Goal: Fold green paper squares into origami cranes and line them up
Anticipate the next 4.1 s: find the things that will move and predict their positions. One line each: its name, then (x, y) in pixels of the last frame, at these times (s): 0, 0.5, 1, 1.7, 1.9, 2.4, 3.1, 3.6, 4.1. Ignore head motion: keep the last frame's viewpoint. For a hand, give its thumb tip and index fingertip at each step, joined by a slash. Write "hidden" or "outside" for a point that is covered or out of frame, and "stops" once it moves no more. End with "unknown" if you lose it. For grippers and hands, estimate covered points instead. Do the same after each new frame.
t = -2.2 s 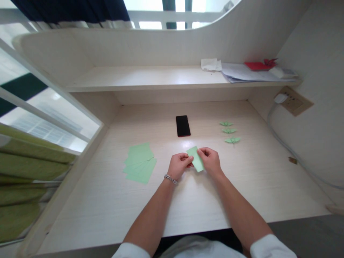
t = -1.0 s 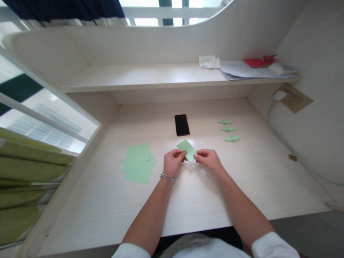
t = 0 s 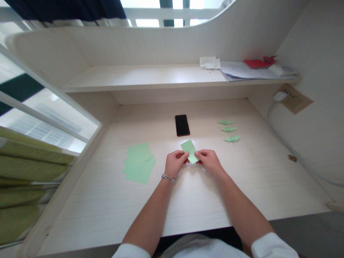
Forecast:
folded green paper: (190, 151) (191, 149) (192, 149) (192, 150) (191, 150) (191, 155) (196, 160) (194, 167) (185, 158)
left hand: (190, 154)/(189, 155) (191, 156)/(190, 156) (192, 157)/(191, 154) (192, 158)/(189, 156) (190, 156)/(188, 158) (187, 154)/(186, 155) (181, 151)/(180, 153) (191, 158)/(191, 160) (180, 151)/(179, 152)
right hand: (194, 153)/(194, 157) (195, 151)/(194, 155) (195, 152)/(196, 157) (196, 152)/(196, 159) (195, 152)/(195, 159) (195, 154)/(197, 156) (197, 154)/(197, 155) (194, 160)/(192, 161) (203, 152)/(202, 154)

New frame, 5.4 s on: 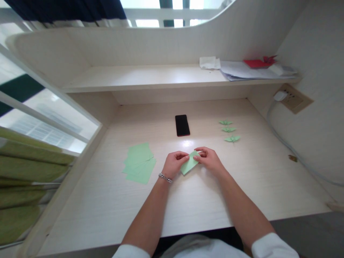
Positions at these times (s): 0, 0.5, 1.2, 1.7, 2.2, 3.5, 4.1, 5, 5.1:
right hand: (194, 158)/(195, 153) (195, 159)/(193, 156) (193, 162)/(190, 160) (193, 162)/(191, 158) (194, 160)/(191, 157) (196, 160)/(193, 156) (192, 162)/(191, 160) (193, 161)/(191, 156) (193, 161)/(191, 156)

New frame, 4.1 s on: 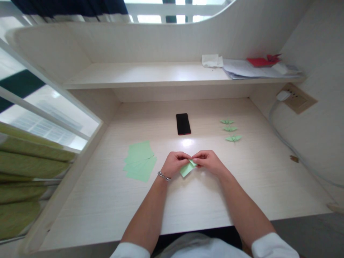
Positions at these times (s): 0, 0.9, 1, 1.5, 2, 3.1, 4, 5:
folded green paper: (188, 168) (187, 164) (187, 163) (188, 164) (189, 163) (188, 163) (187, 159) (187, 158)
left hand: (190, 161)/(192, 160) (191, 160)/(190, 153) stops
right hand: (193, 161)/(192, 159) (194, 160)/(192, 155) (194, 160)/(192, 155) (193, 160)/(191, 157) (194, 159)/(193, 157) (193, 158)/(192, 156) (195, 158)/(195, 154) (196, 154)/(196, 152)

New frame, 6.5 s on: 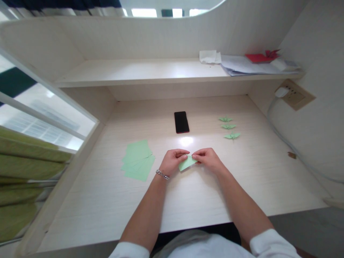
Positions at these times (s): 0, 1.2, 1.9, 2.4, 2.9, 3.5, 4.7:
folded green paper: (188, 162) (187, 159) (188, 155) (191, 157) (190, 157) (189, 160) (183, 155)
left hand: (189, 157)/(190, 154) (186, 150)/(187, 148) (193, 160)/(189, 151) (195, 163)/(191, 152) (194, 163)/(191, 151) (190, 154)/(186, 149) (183, 149)/(177, 145)

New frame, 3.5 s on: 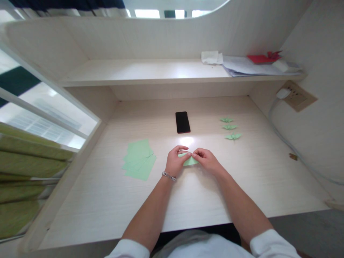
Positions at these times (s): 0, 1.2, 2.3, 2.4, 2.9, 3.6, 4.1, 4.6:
folded green paper: (190, 160) (184, 155) (190, 155) (192, 152) (193, 154) (192, 160) (191, 164) (190, 163)
left hand: (191, 154)/(187, 149) (184, 149)/(178, 145) (185, 148)/(184, 144) (188, 150)/(186, 146) (195, 159)/(193, 149) (189, 158)/(189, 155) (189, 159)/(190, 158) (189, 156)/(190, 153)
right hand: (193, 156)/(195, 159) (195, 156)/(196, 158) (194, 153)/(196, 156) (196, 150)/(197, 153) (196, 153)/(196, 152) (195, 156)/(193, 154) stops

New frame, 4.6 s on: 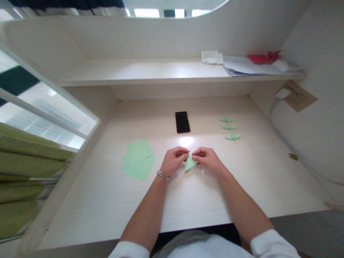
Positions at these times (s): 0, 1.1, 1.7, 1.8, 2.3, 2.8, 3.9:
folded green paper: (190, 163) (189, 162) (190, 158) (190, 159) (191, 153) (192, 153) (188, 156)
left hand: (189, 156)/(190, 153) (191, 155)/(189, 150) (194, 162)/(195, 158) (195, 161)/(195, 158) (192, 155)/(190, 153) stops

